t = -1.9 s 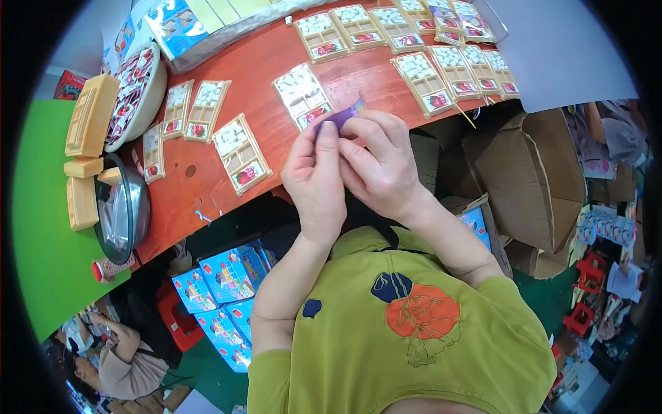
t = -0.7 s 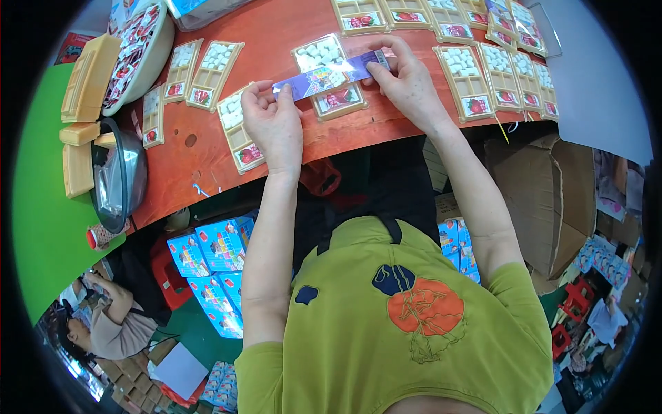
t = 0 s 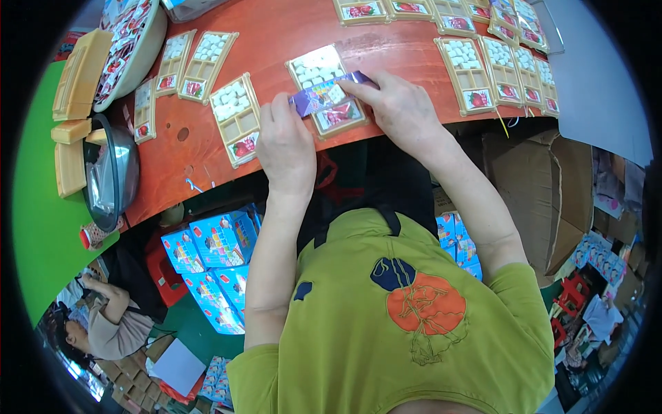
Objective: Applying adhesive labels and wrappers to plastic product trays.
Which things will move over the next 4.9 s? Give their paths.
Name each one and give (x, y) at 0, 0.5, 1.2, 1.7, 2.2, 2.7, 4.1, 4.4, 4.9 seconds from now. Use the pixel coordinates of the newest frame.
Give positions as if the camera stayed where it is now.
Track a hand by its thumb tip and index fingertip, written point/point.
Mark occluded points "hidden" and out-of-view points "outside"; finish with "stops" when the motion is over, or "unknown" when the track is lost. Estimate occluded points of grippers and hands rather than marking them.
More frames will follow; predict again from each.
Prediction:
purple label strip: (329, 94) (330, 133) (353, 148) (351, 155) (358, 188) (381, 236) (292, 37) stops
beige candy tray: (327, 91) (332, 131) (347, 138) (344, 145) (338, 176) (370, 261) (293, 23) (283, 32) (292, 33)
beige candy tray: (238, 120) (238, 120) (238, 120) (238, 120) (238, 120) (238, 120) (250, 114) (250, 116) (247, 119)
left hand: (293, 106)/(289, 98) (324, 144)/(333, 142) (334, 162)/(336, 151) (330, 160)/(325, 144) (337, 196)/(338, 175) (364, 252)/(369, 230) (266, 116)/(250, 97) (269, 118)/(252, 103) (175, 16)/(186, 12)
right hand: (369, 97)/(344, 81) (376, 130)/(349, 113) (377, 150)/(361, 140) (368, 161)/(362, 150) (399, 162)/(385, 155) (383, 237)/(372, 223) (288, 54)/(299, 20) (263, 28)/(268, 4) outside

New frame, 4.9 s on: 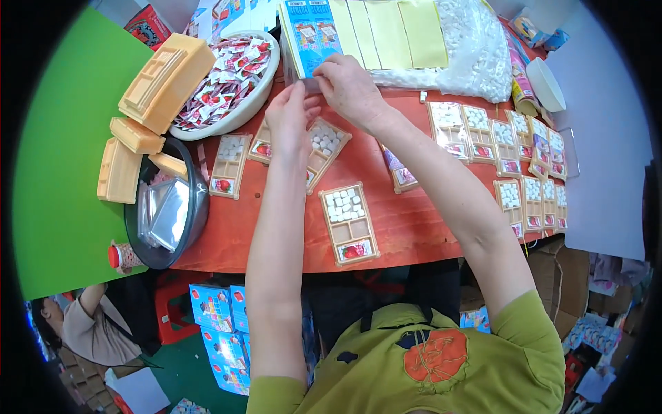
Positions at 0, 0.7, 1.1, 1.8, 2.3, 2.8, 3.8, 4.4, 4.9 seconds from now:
blue label strip: (304, 37) (304, 37) (304, 37) (309, 37) (341, 35) hidden hidden (393, 151) (373, 255)
yellow-backed label sheets: (364, 35) (370, 38) (373, 40) (371, 42) (375, 37) (377, 35) (379, 28) (407, 75) hidden
left hand: (300, 84)/(307, 84) (311, 76)/(315, 76) (314, 74)/(319, 74) (314, 78)/(317, 78) (306, 74)/(310, 75) (306, 72)/(308, 70) (306, 62)/(308, 66) (384, 201)/(395, 181) (364, 289)/(373, 286)
right hand: (322, 78)/(322, 74) (322, 74)/(325, 76) (321, 70)/(325, 70) (323, 76)/(326, 73) (377, 36)/(377, 36) (412, 34)/(415, 23) outside (402, 223)/(406, 215) (456, 217)/(406, 213)

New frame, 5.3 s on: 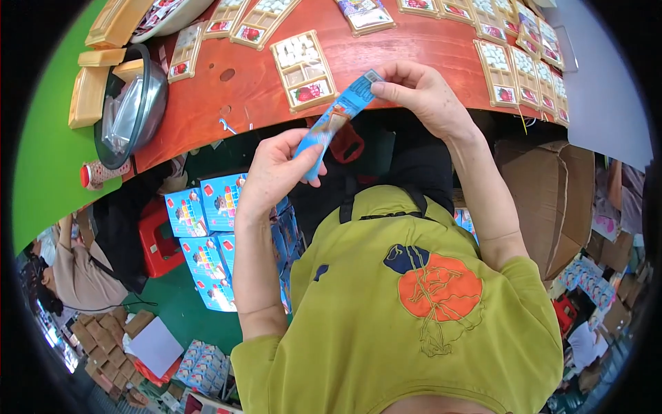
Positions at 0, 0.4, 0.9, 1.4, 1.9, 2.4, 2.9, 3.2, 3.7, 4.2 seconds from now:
beige candy tray: (304, 70) (304, 70) (304, 70) (304, 70) (314, 94) (313, 115) (327, 96) (348, 98) (344, 121) (340, 117)
blue label strip: (333, 121) (319, 93) (303, 76) (303, 74) (315, 102) (321, 124) (340, 109) (359, 112) (358, 132) (354, 133)
left hand: (318, 143)/(322, 141) (277, 116)/(278, 119) (255, 82)/(261, 90) (270, 80)/(267, 87) (287, 112)/(281, 121) (308, 139)/(294, 135) (319, 126)/(296, 122) (315, 126)/(314, 120) (334, 134)/(351, 124) (330, 135)/(341, 122)
right hand: (375, 86)/(367, 82) (372, 75)/(372, 54) (356, 65)/(351, 55) (354, 63)/(338, 58) (369, 95)/(334, 89) (366, 101)/(341, 90) (398, 106)/(379, 93) (386, 106)/(370, 103) (374, 131)/(364, 124) (370, 132)/(362, 124)

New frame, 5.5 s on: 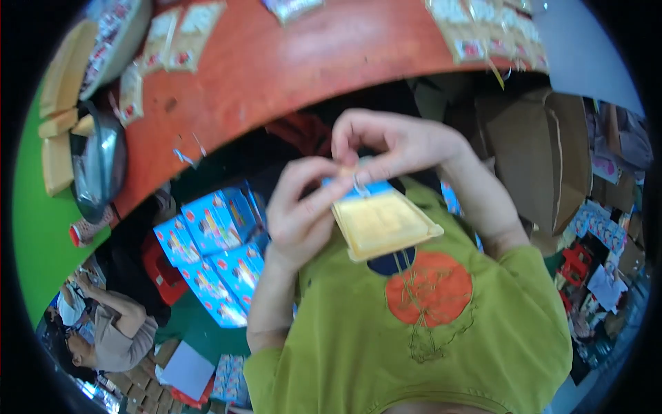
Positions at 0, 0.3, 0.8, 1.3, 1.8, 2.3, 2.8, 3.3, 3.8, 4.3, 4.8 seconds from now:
beige candy tray: (381, 215) (330, 100) outside outside outside stops
beige candy tray: (193, 36) (193, 36) (193, 36) (199, 37) (211, 49) (246, 49) (281, 57) (288, 68) stops
beige candy tray: (160, 39) (160, 39) (160, 39) (160, 39) (160, 39) (166, 43) (204, 73) stops
blue label strip: (362, 189) (343, 126) outside outside outside stops
left hand: (345, 193)/(351, 175) (328, 127)/(322, 106) outside (193, 61)/(173, 63) (237, 70)/(218, 71) (177, 48)/(163, 58) (222, 82)/(205, 92) outside outside outside outside
right hand: (359, 185)/(339, 158) (338, 84)/(325, 72) (275, 10)/outside (263, 2)/outside (243, 46)/(237, 10) (246, 78)/(246, 42) (275, 84)/(279, 37) outside stops

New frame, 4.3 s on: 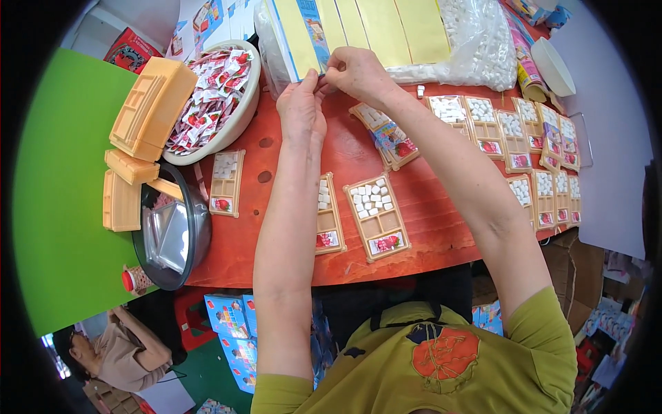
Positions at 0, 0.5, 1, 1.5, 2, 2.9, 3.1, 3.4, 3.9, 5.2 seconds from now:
beige candy tray: (376, 216) (376, 216) (376, 216) (376, 216) (376, 216) (376, 216) (378, 216) (389, 252) (389, 248) (401, 306)
blue label strip: (314, 31) (347, 68) (404, 150) (400, 267) (391, 252) (373, 220) (383, 235) (394, 274) (399, 266) (443, 328)
left hand: (313, 68)/(316, 67) (292, 71)/(296, 76) (374, 146)/(381, 131) (366, 288)/(380, 282) (355, 262)/(337, 239) (348, 224)/(337, 216) (357, 243)/(344, 235) (365, 284)/(353, 282) (383, 266)/(377, 259) (413, 328)/(417, 312)
right hand: (330, 71)/(333, 71) outside (442, 175)/(438, 167) (442, 248)/(435, 217) (423, 239)/(428, 205) (407, 208)/(394, 199) (416, 224)/(400, 219) (420, 258)/(406, 256) (419, 257)/(404, 255) (435, 312)/(431, 309)

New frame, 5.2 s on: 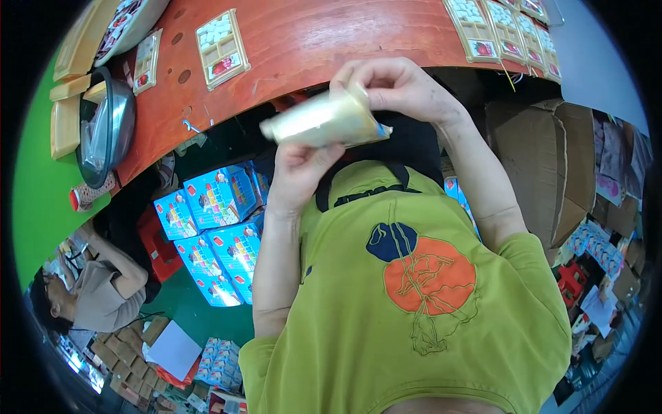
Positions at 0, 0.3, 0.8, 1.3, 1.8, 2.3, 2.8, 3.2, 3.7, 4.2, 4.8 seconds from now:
beige candy tray: (324, 120) (393, 198) (394, 199) (383, 186) (292, 21) outside outside stops
beige candy tray: (222, 49) (222, 49) (222, 49) (222, 49) (222, 49) (222, 49) (262, 44) (264, 49) stops
blue label strip: (381, 130) (376, 166) (376, 163) (370, 160) (302, 44) outside outside stops
left hand: (341, 144)/(344, 123) (349, 165)/(371, 142) (369, 186)/(374, 167) (370, 179)/(363, 157) (318, 52)/(291, 28) (230, 60)/(205, 54) (291, 62)/(258, 47) outside unknown
right hand: (361, 106)/(357, 105) (399, 169)/(386, 163) (394, 169)/(385, 161) (384, 166)/(381, 153) (313, 27)/outside outside outside outside outside unknown

